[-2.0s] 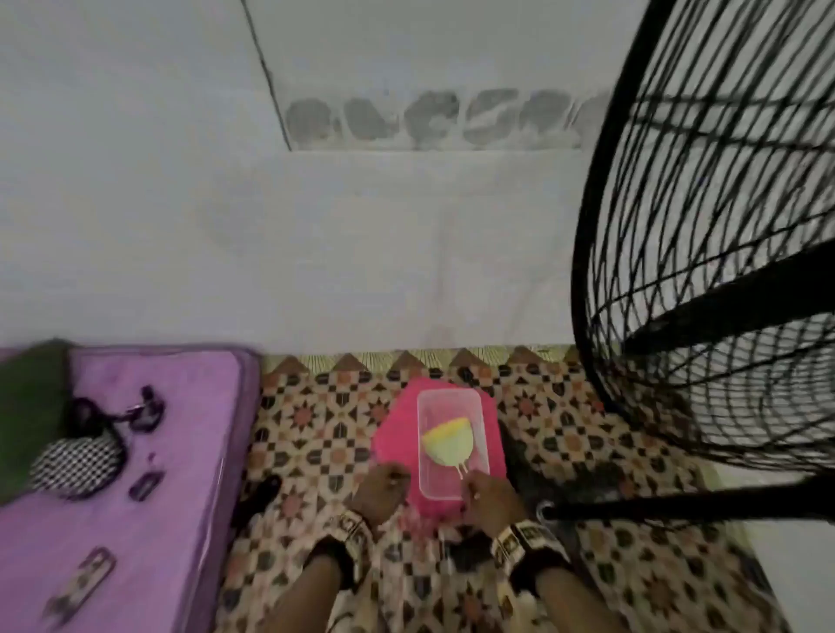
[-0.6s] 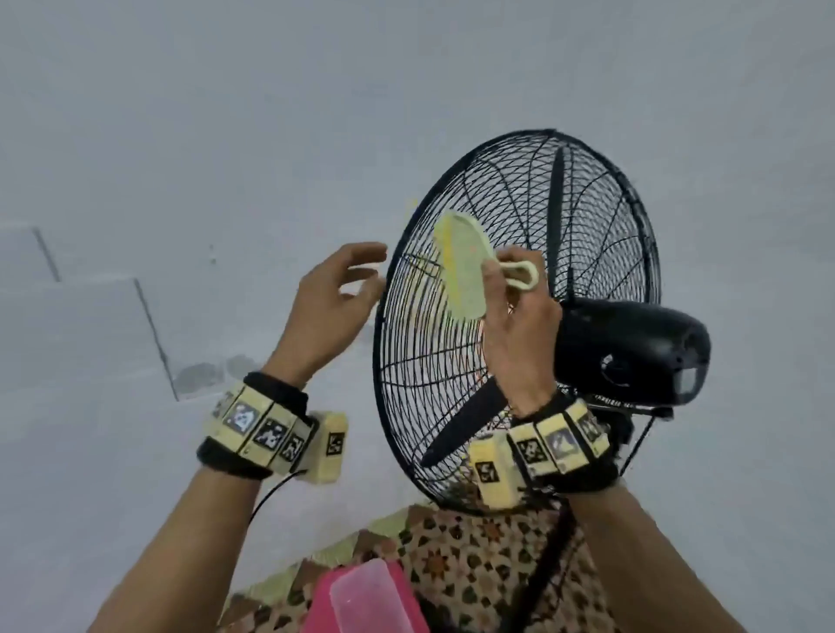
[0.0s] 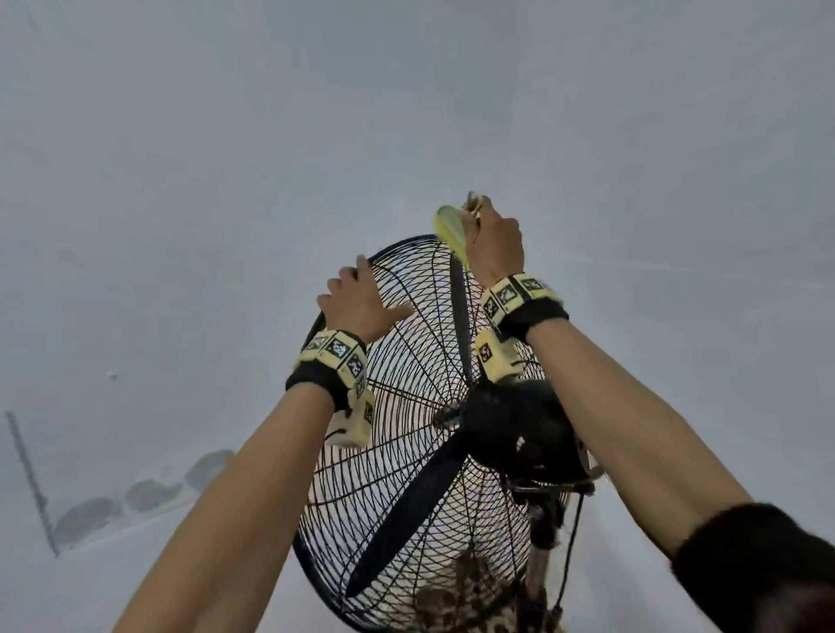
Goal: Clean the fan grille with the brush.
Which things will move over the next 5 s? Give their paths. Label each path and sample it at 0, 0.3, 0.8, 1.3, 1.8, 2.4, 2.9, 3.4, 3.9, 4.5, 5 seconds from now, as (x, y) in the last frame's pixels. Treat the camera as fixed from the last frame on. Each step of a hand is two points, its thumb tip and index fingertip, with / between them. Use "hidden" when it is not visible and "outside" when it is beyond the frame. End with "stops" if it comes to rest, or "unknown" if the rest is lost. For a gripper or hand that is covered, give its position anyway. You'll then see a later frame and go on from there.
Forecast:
pale green brush with yellow bristles: (451, 230) (400, 233) (378, 247) (429, 225) (436, 222) (427, 245) (468, 246) (446, 265) (418, 296) (475, 280) (452, 296)
right hand: (469, 205)/(475, 202) (410, 221)/(412, 217) (389, 222)/(381, 220) (441, 196)/(438, 196) (451, 205)/(449, 206) (447, 223)/(440, 214) (482, 239)/(484, 228) (460, 272)/(460, 254) (440, 298)/(432, 276) (496, 277)/(492, 262) (465, 301)/(461, 280)

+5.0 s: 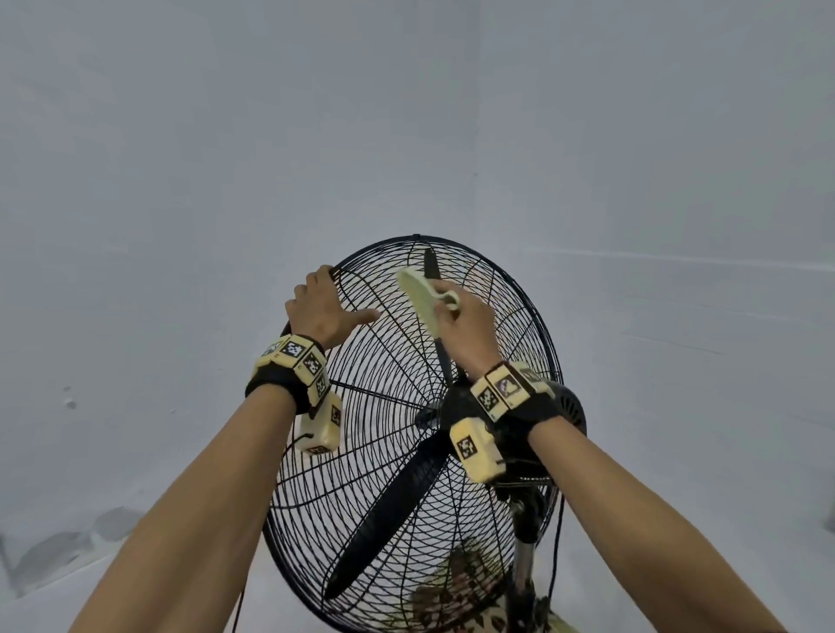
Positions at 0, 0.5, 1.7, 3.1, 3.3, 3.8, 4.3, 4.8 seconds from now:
pale green brush with yellow bristles: (421, 298) (416, 310) (450, 313) (437, 352) (442, 338) (434, 361) (457, 349) (449, 370)
right hand: (434, 302)/(429, 281) (439, 308)/(432, 287) (470, 319)/(465, 300) (460, 358)/(454, 338) (457, 360)/(453, 339) (447, 363)/(448, 330) (468, 339)/(478, 320) (463, 352)/(467, 356)

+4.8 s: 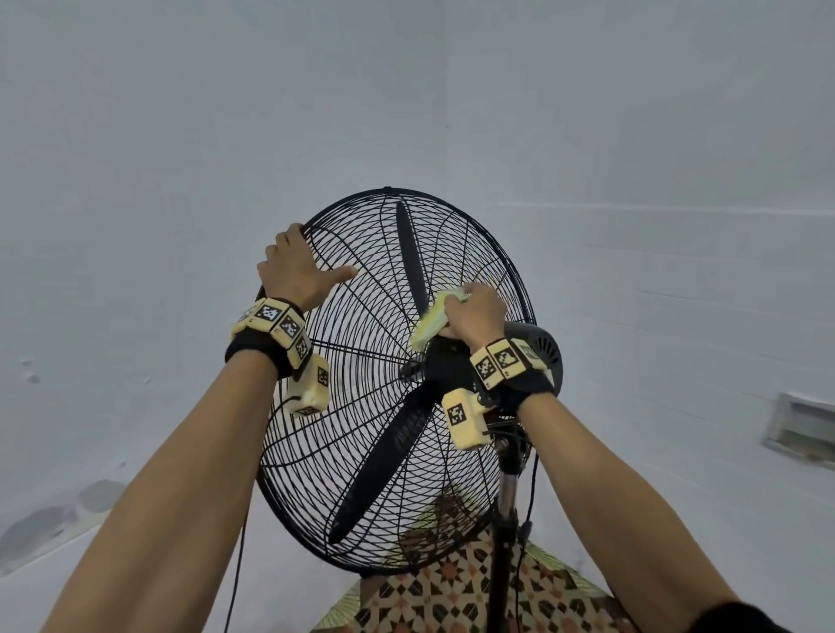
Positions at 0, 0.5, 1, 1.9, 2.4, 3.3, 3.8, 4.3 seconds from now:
pale green brush with yellow bristles: (434, 320) (424, 340) (321, 203) (334, 223) (325, 207) (359, 250) (370, 266) (351, 252)
left hand: (354, 266)/(294, 228) (351, 268)/(292, 230) (356, 278)/(290, 238) (351, 280)/(285, 238) stops
right hand: (448, 301)/(452, 304) (440, 313)/(443, 312) (323, 166)/(322, 163) (311, 193)/(316, 177) (325, 194)/(314, 174) (367, 246)/(358, 212) (377, 257)/(368, 221) (373, 270)/(366, 227)

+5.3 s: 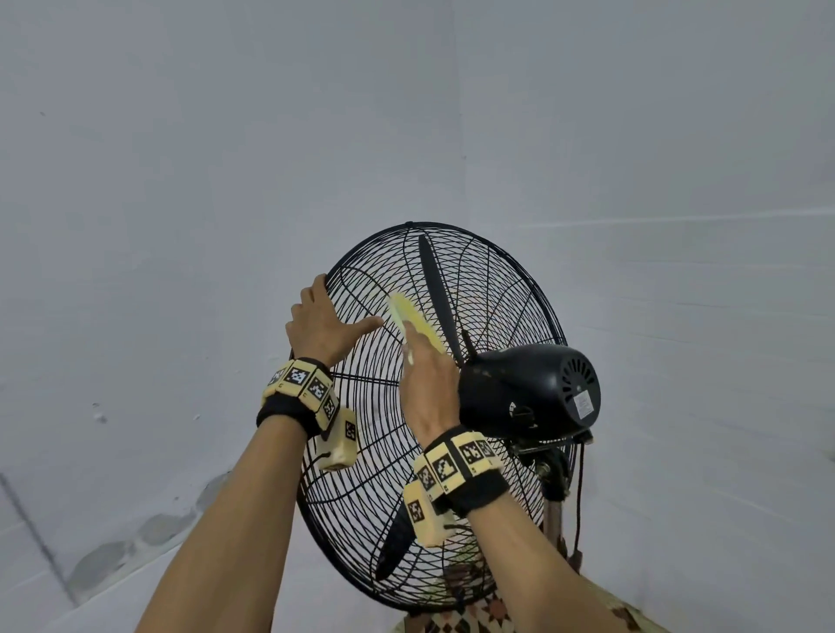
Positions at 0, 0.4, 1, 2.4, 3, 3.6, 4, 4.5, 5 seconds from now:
pale green brush with yellow bristles: (411, 322) (400, 318) (444, 345) (454, 339) (419, 331) (289, 340) (289, 323) (343, 247) (312, 325)
left hand: (380, 318)/(318, 279) (380, 317)/(319, 279) (383, 320)/(321, 279) (386, 328)/(323, 278) (377, 360)/(306, 307) (361, 388)/(300, 367) (362, 388)/(302, 371) stops
right hand: (405, 352)/(406, 315) (397, 353)/(397, 317) (430, 370)/(439, 336) (443, 364)/(454, 331) (427, 349)/(433, 332) (307, 340)/(294, 338) (304, 319)/(296, 316) (363, 257)/(349, 237) (333, 341)/(307, 317)

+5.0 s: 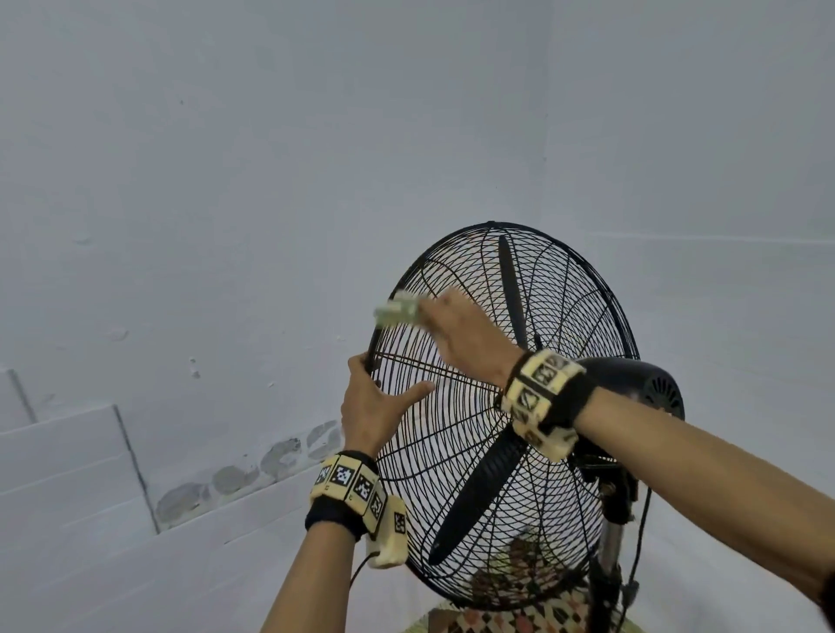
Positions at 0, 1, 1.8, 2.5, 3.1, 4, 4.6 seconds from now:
pale green brush with yellow bristles: (401, 311) (464, 263) (469, 275) (481, 300) (450, 361) (492, 333) (491, 362)
left hand: (434, 380)/(378, 358) (438, 380)/(381, 354) (438, 380)/(378, 340) (443, 378)/(381, 346) (433, 382)/(373, 348) (441, 376)/(377, 355) (431, 376)/(379, 356)
right hand: (418, 328)/(398, 303) (482, 269)/(481, 262) (493, 287)/(492, 283) (497, 329)/(495, 293) (474, 392)/(456, 351) (508, 372)/(502, 324) (494, 409)/(486, 359)

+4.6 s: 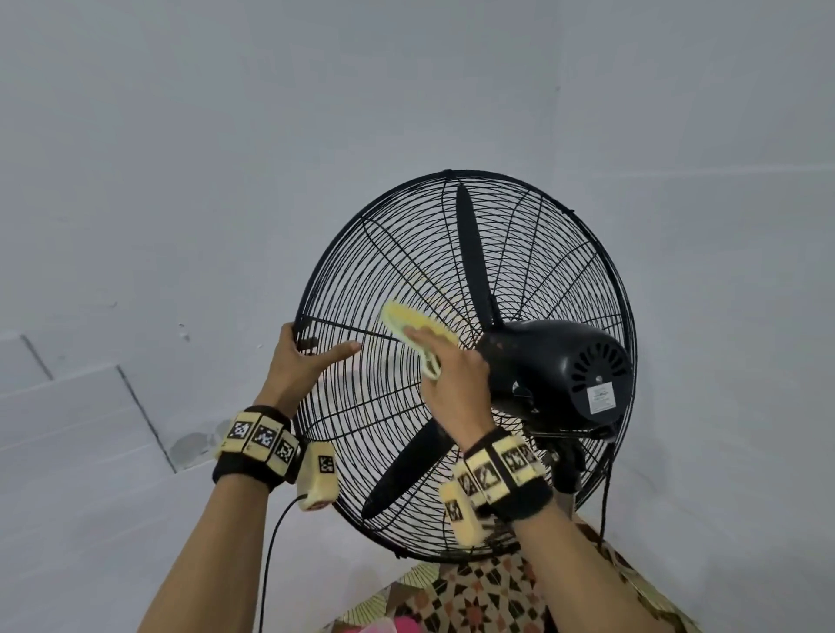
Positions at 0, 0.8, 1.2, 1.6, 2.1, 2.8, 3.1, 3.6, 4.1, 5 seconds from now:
pale green brush with yellow bristles: (416, 328) (429, 341) (426, 348) (427, 354) (435, 347) (432, 347) (459, 310) (464, 341) (479, 313) (459, 356)
right hand: (418, 376)/(410, 324) (429, 394)/(422, 341) (427, 396)/(421, 349) (427, 404)/(423, 356) (440, 393)/(442, 347) (426, 390)/(438, 340) (441, 355)/(462, 309) (447, 351)/(472, 321) (472, 314)/(497, 284) (455, 359)/(473, 336)

